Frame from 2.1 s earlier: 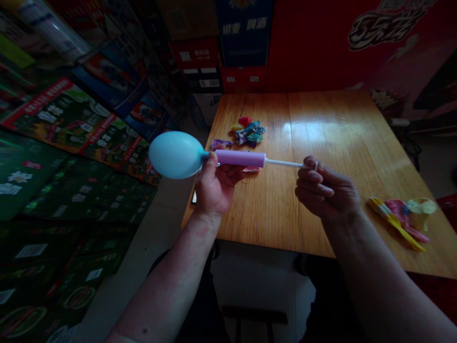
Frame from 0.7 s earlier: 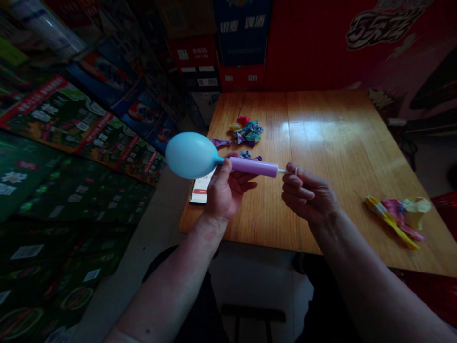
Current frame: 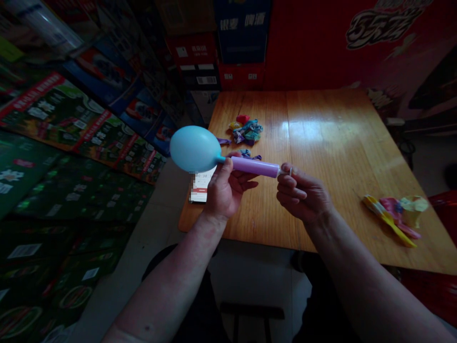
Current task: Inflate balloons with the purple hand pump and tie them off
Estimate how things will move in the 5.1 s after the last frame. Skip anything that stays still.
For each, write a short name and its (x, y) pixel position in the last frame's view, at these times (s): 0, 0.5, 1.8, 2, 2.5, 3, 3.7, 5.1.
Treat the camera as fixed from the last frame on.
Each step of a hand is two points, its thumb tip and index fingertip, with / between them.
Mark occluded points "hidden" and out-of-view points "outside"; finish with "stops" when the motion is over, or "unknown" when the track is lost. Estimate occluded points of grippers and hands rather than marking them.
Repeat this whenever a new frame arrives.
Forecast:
light blue balloon: (195, 149) (171, 159) (183, 142) (193, 150) (198, 149) (198, 152) (198, 161) (177, 306)
purple hand pump: (254, 167) (241, 158) (245, 160) (254, 166) (256, 166) (254, 167) (249, 170) (263, 337)
left hand: (230, 154)/(241, 150) (216, 152)/(226, 144) (220, 150)/(232, 145) (227, 154)/(239, 149) (232, 156)/(243, 153) (230, 157)/(242, 154) (228, 161)/(239, 158) outside/(245, 311)
right hand: (288, 168)/(289, 169) (299, 164)/(300, 166) (301, 164)/(302, 163) (297, 166)/(298, 167) (289, 170)/(289, 170) (287, 169)/(287, 170) (287, 173)/(285, 172) outside/(288, 331)

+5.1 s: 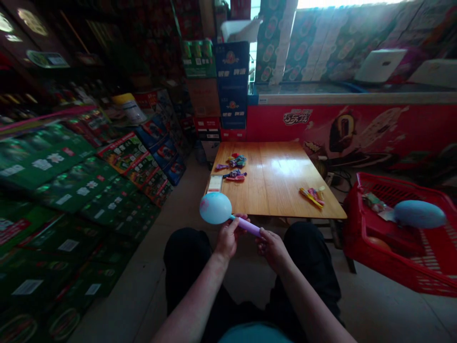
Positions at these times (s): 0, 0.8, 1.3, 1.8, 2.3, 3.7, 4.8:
light blue balloon: (216, 208) (205, 210) (190, 209) (202, 209) (220, 207) (261, 258) (248, 261)
purple hand pump: (248, 227) (245, 229) (264, 210) (252, 191) stops
left hand: (240, 217)/(241, 216) (228, 218)/(231, 217) (209, 217)/(213, 217) (219, 219)/(222, 219) (237, 216)/(240, 218) (264, 243)/(265, 232) (252, 242)/(253, 244)
right hand: (258, 227)/(260, 233) (259, 230)/(259, 236) (275, 210)/(276, 217) (257, 192)/(259, 196) (248, 213)/(248, 218) (257, 242)/(254, 247) (300, 200)/(301, 197)

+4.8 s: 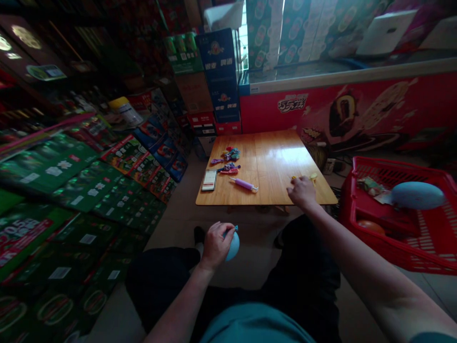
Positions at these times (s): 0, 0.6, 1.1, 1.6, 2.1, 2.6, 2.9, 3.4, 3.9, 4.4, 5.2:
light blue balloon: (232, 246) (230, 246) (228, 245) (235, 243) (225, 204) (225, 165) (229, 168) (226, 174) stops
bunch of yellow and pink deflated balloons: (303, 179) (294, 178) (235, 170) (233, 165) stops
left hand: (236, 229)/(237, 231) (231, 229)/(233, 231) (228, 229)/(230, 231) (235, 225)/(236, 227) (225, 187)/(225, 189) (224, 156)/(225, 156) (232, 159)/(233, 160) (231, 163)/(232, 163) (229, 163)/(230, 164) (228, 162)/(227, 160) (229, 160)/(227, 161)
right hand: (288, 188)/(289, 185) (293, 177)/(294, 179) (241, 166)/(245, 162) (287, 181)/(285, 183) (247, 176)/(246, 178) (242, 171)/(242, 174) (240, 164)/(242, 167) (231, 164)/(232, 166) (231, 157)/(233, 161) (227, 160)/(230, 164) (227, 162)/(230, 165)

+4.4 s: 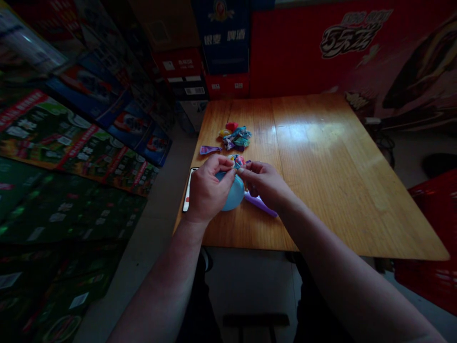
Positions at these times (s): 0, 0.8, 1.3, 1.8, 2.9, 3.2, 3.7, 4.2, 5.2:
light blue balloon: (233, 193) (230, 199) (237, 196) (241, 201) (232, 207) (232, 202) (232, 205) (235, 204) (227, 209)
left hand: (235, 171)/(233, 167) (239, 168)/(233, 168) (242, 167)/(238, 167) (249, 179)/(249, 178) (245, 178)/(238, 177) (241, 176)/(229, 172) (232, 173)/(225, 170) (242, 179)/(248, 175) (238, 181)/(233, 177)
right hand: (234, 170)/(241, 176) (234, 175)/(240, 179) (250, 159)/(254, 166) (245, 164)/(250, 169) (226, 182)/(234, 189) (249, 153)/(261, 170) (232, 179)/(248, 184) (241, 166)/(244, 170) (229, 173)/(230, 181)

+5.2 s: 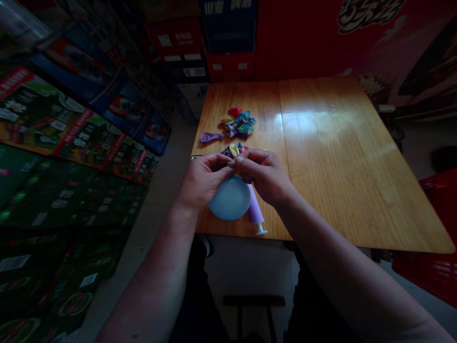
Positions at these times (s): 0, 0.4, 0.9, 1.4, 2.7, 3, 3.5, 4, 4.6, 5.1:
light blue balloon: (230, 198) (234, 201) (234, 201) (237, 212) (229, 205) (230, 203) (232, 207) (224, 201) (229, 202) (229, 202)
left hand: (242, 169)/(236, 165) (239, 172)/(233, 166) (240, 168)/(233, 164) (230, 166)/(225, 165) (240, 173)/(238, 170) (241, 174)/(246, 172) (238, 174)/(246, 170) (233, 170)/(226, 167) (242, 174)/(242, 167) (242, 175)/(247, 173)
right hand: (233, 159)/(234, 168) (238, 156)/(247, 168) (237, 158)/(245, 169) (236, 163)/(243, 172) (238, 167)/(246, 173) (240, 165)/(244, 170) (231, 170)/(230, 177) (233, 166)/(239, 175) (236, 167)/(246, 173) (236, 166)/(245, 173)

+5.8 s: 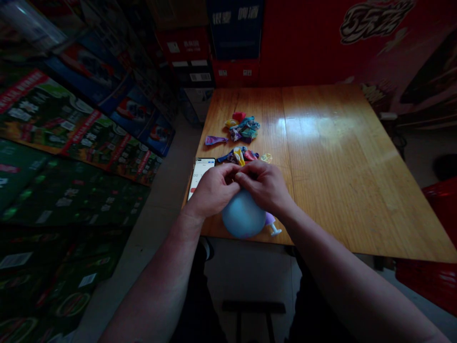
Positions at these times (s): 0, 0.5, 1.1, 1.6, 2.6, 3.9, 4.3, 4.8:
light blue balloon: (243, 215) (243, 208) (239, 208) (235, 189) (236, 177) stops
left hand: (243, 182)/(249, 175) (245, 178)/(242, 175) (242, 177)/(236, 174) (232, 167)/(230, 154) (235, 168)/(232, 159) (233, 163)/(231, 160) stops
right hand: (236, 174)/(235, 179) (236, 169)/(238, 177) (235, 178)/(236, 181) (248, 162)/(250, 167) (253, 154)/(259, 162) (251, 155)/(255, 163) stops

